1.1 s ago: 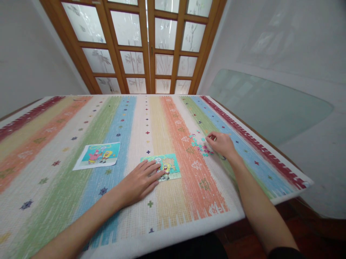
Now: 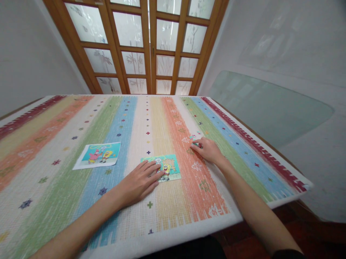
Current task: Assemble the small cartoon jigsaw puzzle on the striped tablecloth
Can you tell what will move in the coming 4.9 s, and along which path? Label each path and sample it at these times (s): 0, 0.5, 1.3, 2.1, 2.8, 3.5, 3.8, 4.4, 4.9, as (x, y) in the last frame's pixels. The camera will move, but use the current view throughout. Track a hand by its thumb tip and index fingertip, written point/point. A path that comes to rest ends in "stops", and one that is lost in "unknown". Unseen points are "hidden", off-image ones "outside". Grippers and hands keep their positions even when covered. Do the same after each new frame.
small jigsaw piece: (192, 145) (191, 146) (192, 148) (168, 163) stops
right hand: (191, 146)/(192, 145) (191, 147)/(191, 149) (192, 150)/(194, 149) (171, 164)/(168, 166) (171, 160)/(168, 163) (171, 162)/(167, 163) stops

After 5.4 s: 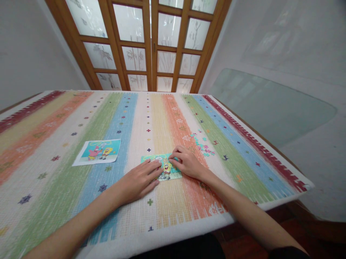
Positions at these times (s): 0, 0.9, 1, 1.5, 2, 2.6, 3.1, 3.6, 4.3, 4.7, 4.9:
small jigsaw piece: hidden hidden hidden hidden hidden (201, 145) (201, 145) (183, 147) (166, 158) stops
right hand: (170, 160)/(170, 162) (170, 160)/(170, 162) (169, 160)/(170, 162) (168, 161)/(167, 161) (179, 152)/(177, 153) (202, 147)/(199, 146) (202, 148)/(201, 147) (184, 148)/(184, 148) (167, 159)/(167, 161) stops

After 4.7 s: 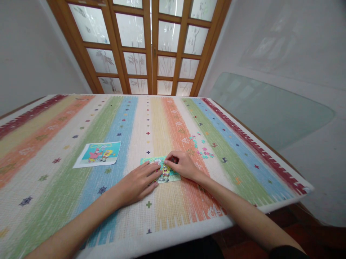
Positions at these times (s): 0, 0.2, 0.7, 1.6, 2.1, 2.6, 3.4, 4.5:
right hand: (165, 162)/(166, 163) (166, 161)/(168, 163) (167, 162)/(167, 164) (166, 163)/(167, 164) (167, 163)/(167, 165) (168, 163)/(166, 164) (172, 165)/(163, 167) (192, 147)/(184, 145)

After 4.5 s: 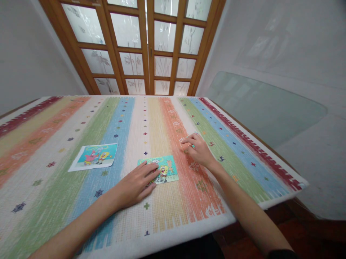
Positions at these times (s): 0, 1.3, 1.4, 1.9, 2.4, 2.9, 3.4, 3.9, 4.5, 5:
small jigsaw piece: hidden (202, 156) (202, 156) (201, 157) (188, 151) (170, 166) (169, 166) (169, 167) (169, 167) (165, 167)
right hand: (190, 147)/(181, 145) (206, 157)/(205, 158) (206, 158)/(205, 158) (205, 159)/(204, 159) (194, 155)/(190, 154) (171, 168)/(168, 167) (170, 167)/(168, 168) (170, 168)/(170, 170) (172, 175)/(167, 168) (170, 185)/(165, 170)

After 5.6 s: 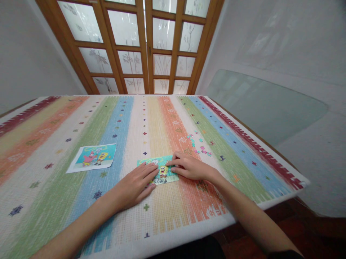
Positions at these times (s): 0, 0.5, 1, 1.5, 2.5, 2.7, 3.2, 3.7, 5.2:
small turquoise jigsaw piece: hidden hidden hidden (202, 140) (172, 156) (169, 158) (169, 160) (169, 161) (168, 163)
right hand: (172, 171)/(165, 169) (178, 158)/(174, 160) (208, 138)/(202, 138) (202, 142)/(200, 140) (174, 157)/(170, 157) (170, 162)/(167, 159) (170, 161)/(168, 163) (170, 162)/(170, 163) (172, 164)/(167, 164)

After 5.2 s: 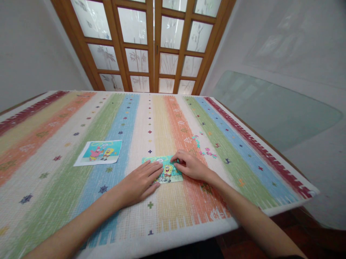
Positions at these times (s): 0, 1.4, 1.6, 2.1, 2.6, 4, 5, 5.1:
left hand: (159, 184)/(166, 171) (159, 185)/(167, 171) (159, 185)/(167, 171) (159, 185)/(166, 171) (160, 183)/(169, 173) (181, 198)/(180, 175) stops
right hand: (176, 164)/(171, 164) (174, 163)/(170, 165) (177, 164)/(170, 165) (175, 165)/(171, 167) (176, 164)/(171, 162) (177, 161)/(173, 162) (172, 158)/(166, 160) (173, 156)/(167, 158)

